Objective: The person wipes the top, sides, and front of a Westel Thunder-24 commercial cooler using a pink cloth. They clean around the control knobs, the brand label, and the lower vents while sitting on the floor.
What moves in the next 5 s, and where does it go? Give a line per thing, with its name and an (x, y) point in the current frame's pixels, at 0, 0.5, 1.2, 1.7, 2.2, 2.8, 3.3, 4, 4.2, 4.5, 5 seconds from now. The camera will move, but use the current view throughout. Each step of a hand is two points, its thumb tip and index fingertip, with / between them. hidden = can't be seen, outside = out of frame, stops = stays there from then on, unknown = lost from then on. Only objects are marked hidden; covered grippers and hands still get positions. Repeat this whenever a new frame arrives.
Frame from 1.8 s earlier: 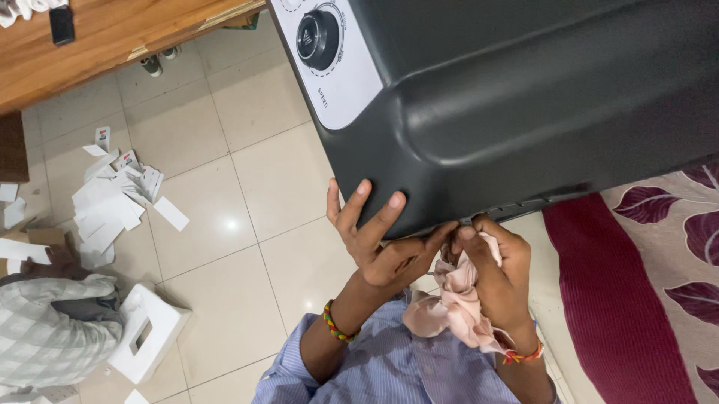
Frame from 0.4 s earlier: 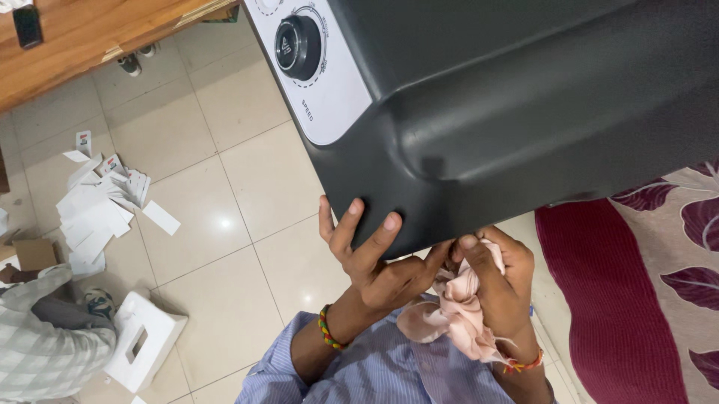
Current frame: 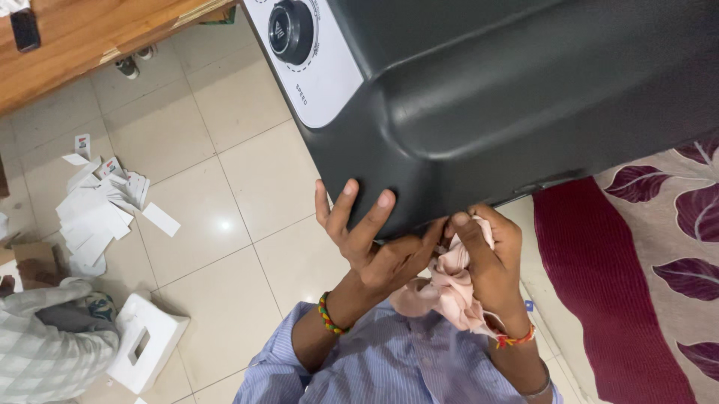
pink cloth: (449, 286) (448, 299) (444, 298) (449, 303) (451, 312) (458, 293) (447, 298) (444, 307) (446, 311) (462, 321) (477, 318)
grey power cord: hidden (468, 224) (472, 227) (468, 230) (468, 228) (469, 226) (468, 229) (468, 231) (468, 243) (461, 243) (462, 247)
left hand: (445, 219)/(408, 248) (454, 224)/(423, 236) (451, 221)/(423, 232) (455, 225)/(419, 236) (452, 224)/(413, 238) (455, 221)/(413, 242) (456, 221)/(411, 239) (456, 223)/(414, 241) (456, 220)/(414, 245) (455, 224)/(413, 244) (448, 223)/(408, 249)
right hand: (458, 218)/(450, 237) (459, 235)/(449, 240) (463, 241)/(450, 255) (464, 236)/(459, 232) (473, 216)/(460, 241) (467, 236)/(472, 225) (465, 230)/(472, 234) (450, 246)/(448, 247) (442, 268)/(449, 263) (457, 286)/(459, 286) (479, 308)/(477, 306)

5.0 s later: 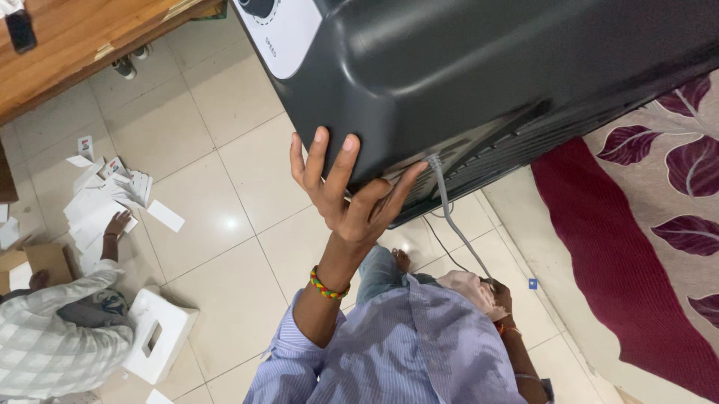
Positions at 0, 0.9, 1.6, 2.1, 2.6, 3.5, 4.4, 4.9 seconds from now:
pink cloth: (470, 292) (571, 221) (478, 98) (469, 78) (460, 57) (352, 106) outside outside
grey power cord: (452, 222) (435, 190) (435, 190) (435, 190) (435, 190) hidden hidden hidden
left hand: (422, 167)/(385, 190) (423, 169)/(386, 188) (406, 180)/(376, 195) (444, 99)/(426, 33) (441, 99)/(402, 4) (285, 163)/(329, 122) (241, 21)/(242, 13) outside
right hand: (471, 282)/(469, 281) (602, 230)/(598, 216) (449, 5)/outside unknown

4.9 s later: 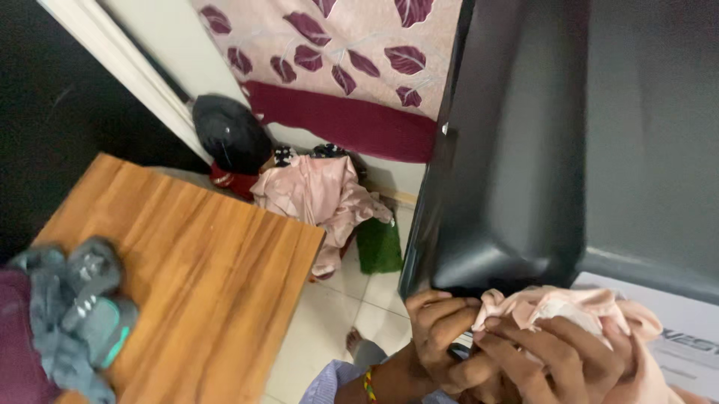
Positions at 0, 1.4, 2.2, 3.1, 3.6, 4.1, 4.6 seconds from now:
pink cloth: (579, 320) (413, 224) (404, 126) outside outside (432, 99) (466, 217)
left hand: (496, 369)/(484, 351) (388, 214)/(405, 201) (380, 103)/(387, 83) (375, 49)/outside (394, 26)/outside (379, 162)/(427, 87) (446, 301)/(474, 258)
right hand: (492, 349)/(495, 325) (383, 225)/(399, 220) (382, 141)/(433, 100) outside outside (389, 132)/(413, 68) (445, 258)/(462, 232)

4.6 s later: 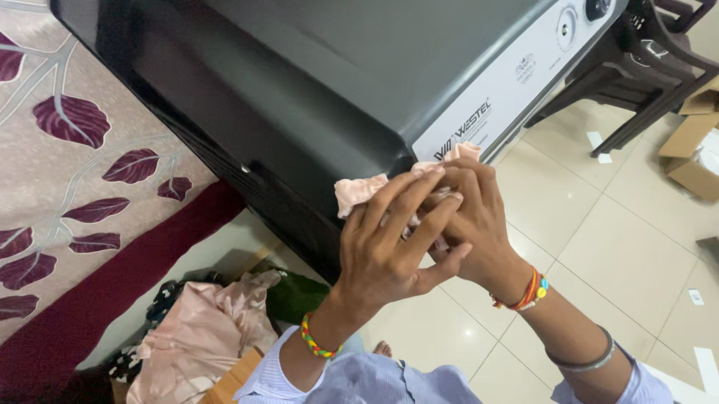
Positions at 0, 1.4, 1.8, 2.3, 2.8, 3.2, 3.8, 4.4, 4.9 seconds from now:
pink cloth: (399, 185) outside outside outside outside (280, 3) outside (290, 10) (537, 2)
left hand: (471, 239)/(453, 197) (409, 160)/(379, 112) (395, 110)/(369, 81) (396, 100)/(378, 62) (410, 96)/(390, 65) (413, 99)/(388, 63) (416, 97)/(386, 68) (413, 93)/(387, 63) (405, 76)/(388, 60)
right hand: (418, 224)/(412, 196) outside (418, 78)/(383, 20) (485, 14)/outside outside (277, 50)/(236, 32) outside (301, 42)/(280, 22) (529, 52)/(529, 13)

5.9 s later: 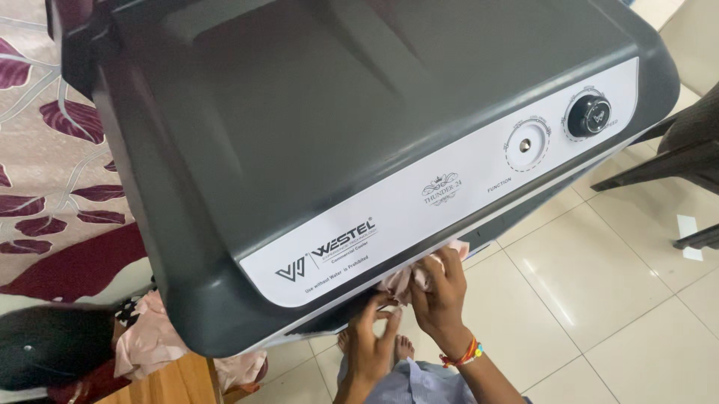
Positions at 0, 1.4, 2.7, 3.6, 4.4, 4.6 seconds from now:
pink cloth: (418, 273) (391, 293) (502, 228) (484, 232) (440, 256) (413, 266)
left hand: (399, 314)/(397, 303) (368, 297)/(378, 302) (369, 280)/(376, 286) (360, 279)/(373, 290) (330, 282)/(346, 289) (333, 284)/(351, 287)
right hand: (419, 275)/(422, 256) (402, 263)/(405, 250) (524, 214)/(531, 196) (505, 212)/(507, 194) (443, 248)/(454, 240) (424, 262)/(427, 251)

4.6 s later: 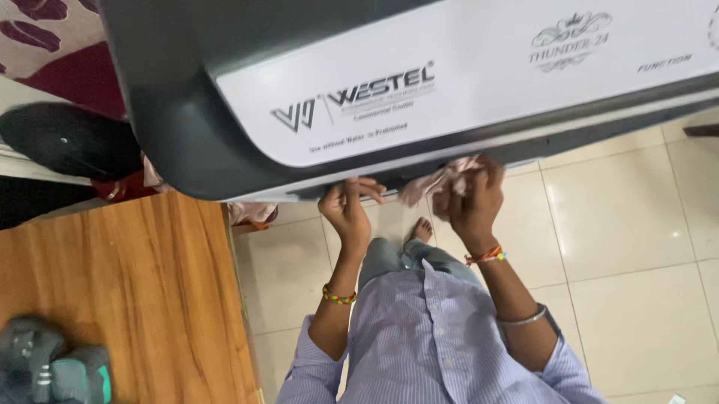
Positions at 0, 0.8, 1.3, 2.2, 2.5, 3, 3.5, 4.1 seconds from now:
pink cloth: (444, 183) (425, 268) (499, 160) (491, 150) (491, 166) (519, 159) (528, 164) (524, 166)
left hand: (353, 175)/(371, 184) (392, 243)/(377, 220) (420, 178)/(408, 155) (462, 139)/(444, 129) (461, 146)/(446, 137) (464, 141)/(452, 137) (454, 136)/(450, 138) (510, 144)/(516, 131)
right hand: (458, 182)/(466, 170) (443, 247)/(445, 236) (517, 148)/(534, 132) (490, 159)/(497, 140) (502, 157)/(503, 140) (548, 144)/(550, 132) (534, 145)/(546, 131) (533, 147)/(538, 135)

